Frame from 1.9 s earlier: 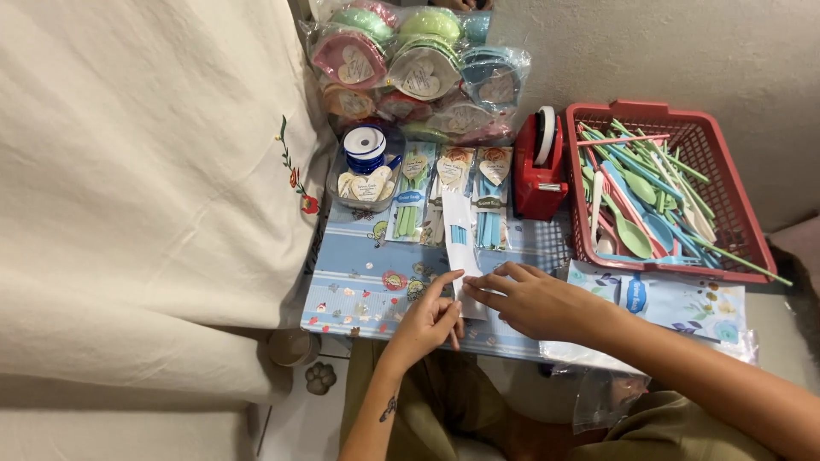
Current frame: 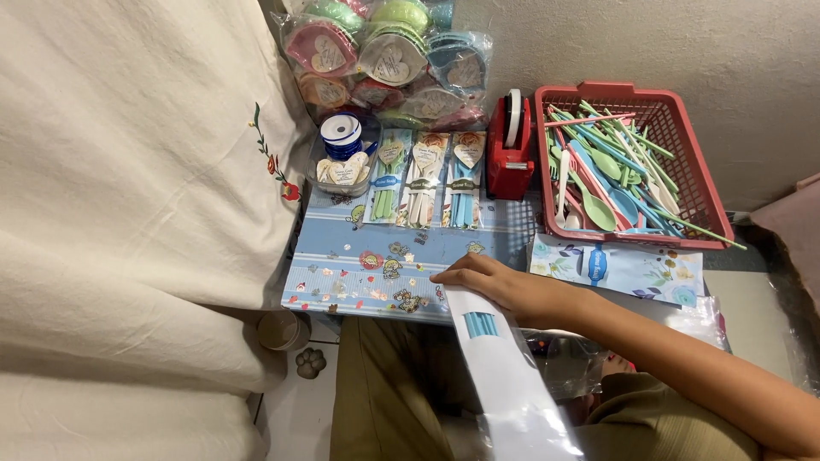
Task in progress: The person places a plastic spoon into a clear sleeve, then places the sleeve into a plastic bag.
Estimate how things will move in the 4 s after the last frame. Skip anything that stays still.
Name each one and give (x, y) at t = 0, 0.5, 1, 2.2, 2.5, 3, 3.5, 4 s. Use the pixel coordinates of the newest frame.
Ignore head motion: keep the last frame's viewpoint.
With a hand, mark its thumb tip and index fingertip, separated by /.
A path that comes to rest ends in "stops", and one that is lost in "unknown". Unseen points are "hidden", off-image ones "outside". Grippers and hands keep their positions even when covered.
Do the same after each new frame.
packaged blue cutlery set: (497, 365) (530, 191) (458, 185) (461, 177) stops
right hand: (478, 317)/(439, 283) (471, 264)/(465, 276) (490, 236)/(472, 230) (492, 267)/(469, 263) (493, 267)/(470, 264) (502, 306)/(497, 298) (524, 346)/(505, 312) (520, 319)/(519, 311)

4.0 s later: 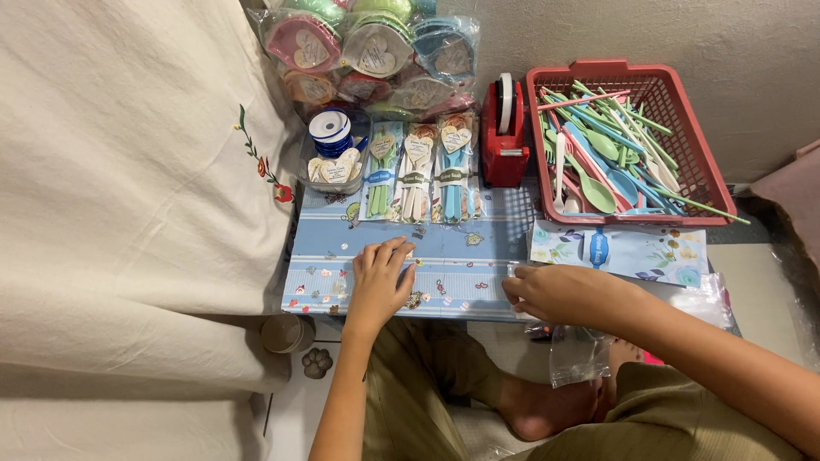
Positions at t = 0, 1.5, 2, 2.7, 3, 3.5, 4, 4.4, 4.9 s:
clear plastic sleeve: (612, 297) (604, 304) (557, 302) (359, 319) (378, 310) (369, 278) (413, 271) (408, 277) (350, 232)
left hand: (412, 266)/(414, 249) (411, 267)/(413, 250) (411, 267)/(413, 250) (413, 283)/(408, 259) (429, 302)/(425, 262) (343, 348)/(403, 263) (418, 286)/(428, 291) (418, 287)/(446, 262) (300, 205)/(301, 171)
right hand: (522, 309)/(521, 301) (511, 312)/(486, 282) (467, 305)/(455, 288) (398, 292)/(378, 292) (430, 254)/(409, 248) (479, 264)/(463, 254) (481, 280)/(465, 276) (473, 290)/(459, 294) (479, 288)/(461, 288)

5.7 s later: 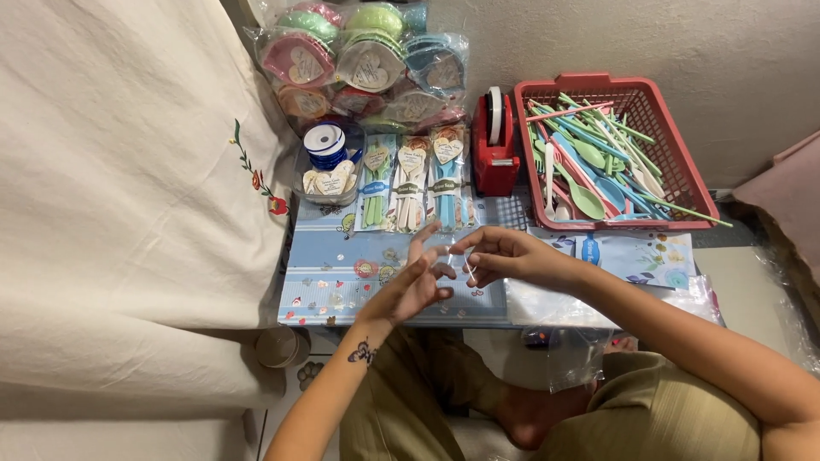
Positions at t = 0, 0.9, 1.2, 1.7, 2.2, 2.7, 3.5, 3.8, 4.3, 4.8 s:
clear plastic sleeve: (416, 256) (415, 236) (410, 234) (413, 237) (413, 237) (416, 238) (415, 239) (414, 240) (411, 240) (408, 241)
blue floral backing card: (611, 255) (611, 255) (611, 255) (611, 255) (611, 255) (603, 250) (605, 257) (604, 239) (554, 262) (533, 258)
left hand: (428, 258)/(443, 226) (439, 242)/(432, 247) (438, 241)/(429, 245) stops
right hand: (472, 259)/(456, 250) (567, 105)/(556, 100) (617, 128)/(610, 130) (604, 163)/(604, 166) (579, 254)/(569, 224) (598, 275)/(565, 247) (611, 289)/(588, 253) (592, 270)/(582, 237) (543, 288)/(525, 254) (513, 285)/(514, 255)

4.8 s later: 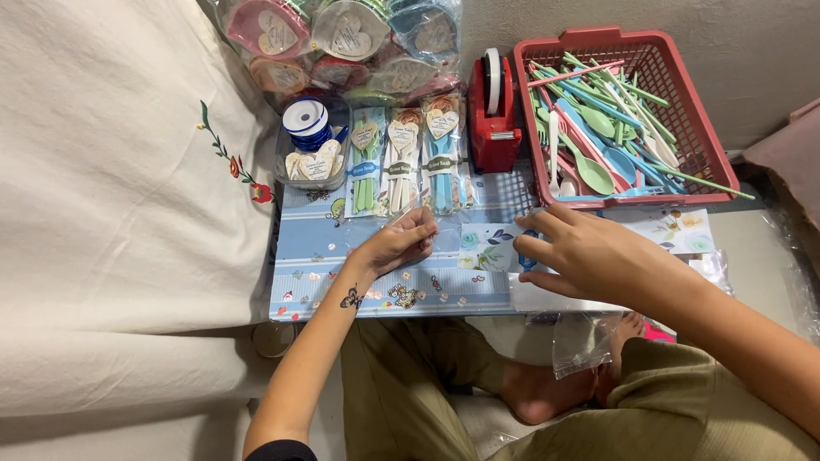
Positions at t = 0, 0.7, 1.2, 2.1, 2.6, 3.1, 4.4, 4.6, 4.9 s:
blue floral backing card: (543, 248) (540, 245) (533, 239) (497, 231) (494, 234) (481, 230) (436, 237) (428, 237) (420, 241)
left hand: (435, 228)/(426, 233) (436, 224)/(429, 234) (445, 240)/(445, 245) (453, 233)/(446, 239) (460, 240)/(458, 255) (457, 235)/(459, 255) (455, 237)/(455, 255) (460, 245)/(453, 261) (462, 247)/(454, 261)
right hand: (523, 279)/(522, 246) (524, 265)/(524, 257) (521, 260)/(519, 249) (505, 262)/(476, 214) (511, 266)/(503, 245) (518, 258)/(484, 206) (512, 237)/(496, 224) (501, 247)/(490, 226) (495, 247)/(485, 230)

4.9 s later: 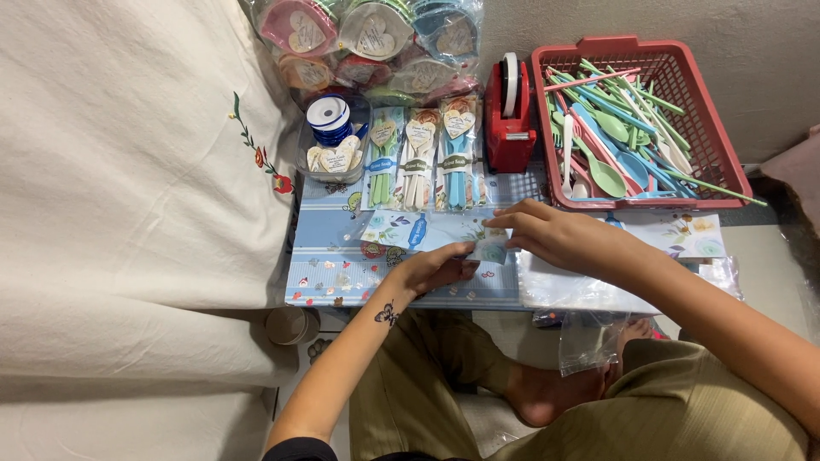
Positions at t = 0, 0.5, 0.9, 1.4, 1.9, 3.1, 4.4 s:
clear plastic sleeve: (415, 232) (410, 234) (407, 236) (402, 238) (394, 235) (449, 221) (465, 228)
blue floral backing card: (434, 234) (423, 235) (418, 237) (407, 238) (395, 235) (451, 221) (467, 228)
left hand: (475, 242)/(467, 256) (463, 244)/(455, 267) (457, 259)/(463, 274) (467, 262)/(468, 276) (467, 258)/(459, 274) (424, 211)/(430, 227) (430, 236)/(438, 230)
right hand: (508, 241)/(498, 225) (490, 243)/(474, 231) (485, 246)/(476, 240) (472, 249)/(463, 236) (467, 244)/(443, 239) (523, 223)/(512, 185) (528, 229)/(518, 210)

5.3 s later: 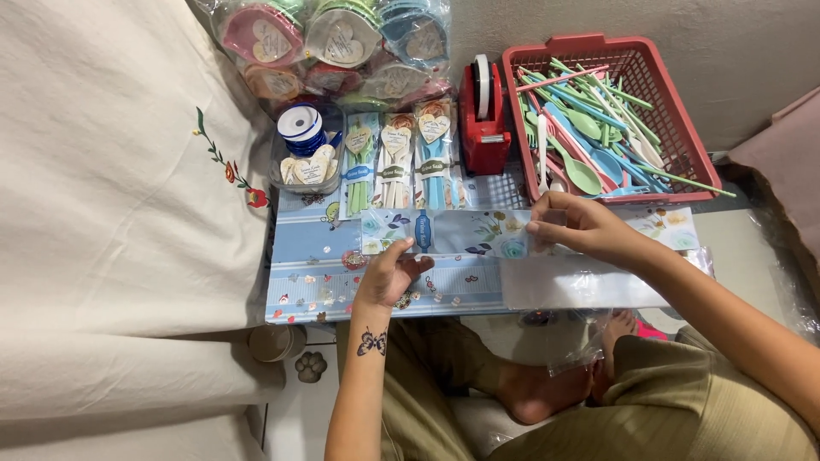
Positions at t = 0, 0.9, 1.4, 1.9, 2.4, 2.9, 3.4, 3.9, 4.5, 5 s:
clear plastic sleeve: (446, 233) (453, 238) (452, 237) (452, 235) (452, 233) (452, 232) (454, 240) (453, 253) (450, 190) (452, 215)
blue floral backing card: (446, 233) (453, 238) (454, 237) (454, 235) (456, 233) (456, 232) (457, 240) (453, 253) (450, 190) (452, 215)
left hand: (414, 240)/(417, 244) (411, 235)/(421, 238) (413, 241)/(419, 243) (414, 238)/(420, 242) (412, 235)/(416, 244) (409, 230)/(420, 233) (420, 235)/(429, 234) (374, 217)/(400, 215) (393, 173)/(431, 208) (409, 199)/(414, 210)
right hand: (529, 230)/(522, 228) (533, 240)/(531, 230) (526, 238)/(516, 224) (532, 236)/(524, 232) (522, 234)/(503, 212) (525, 234)/(503, 210) (529, 244)/(512, 224) (536, 271)/(518, 258) (531, 196)/(536, 208) (604, 139)/(596, 148)

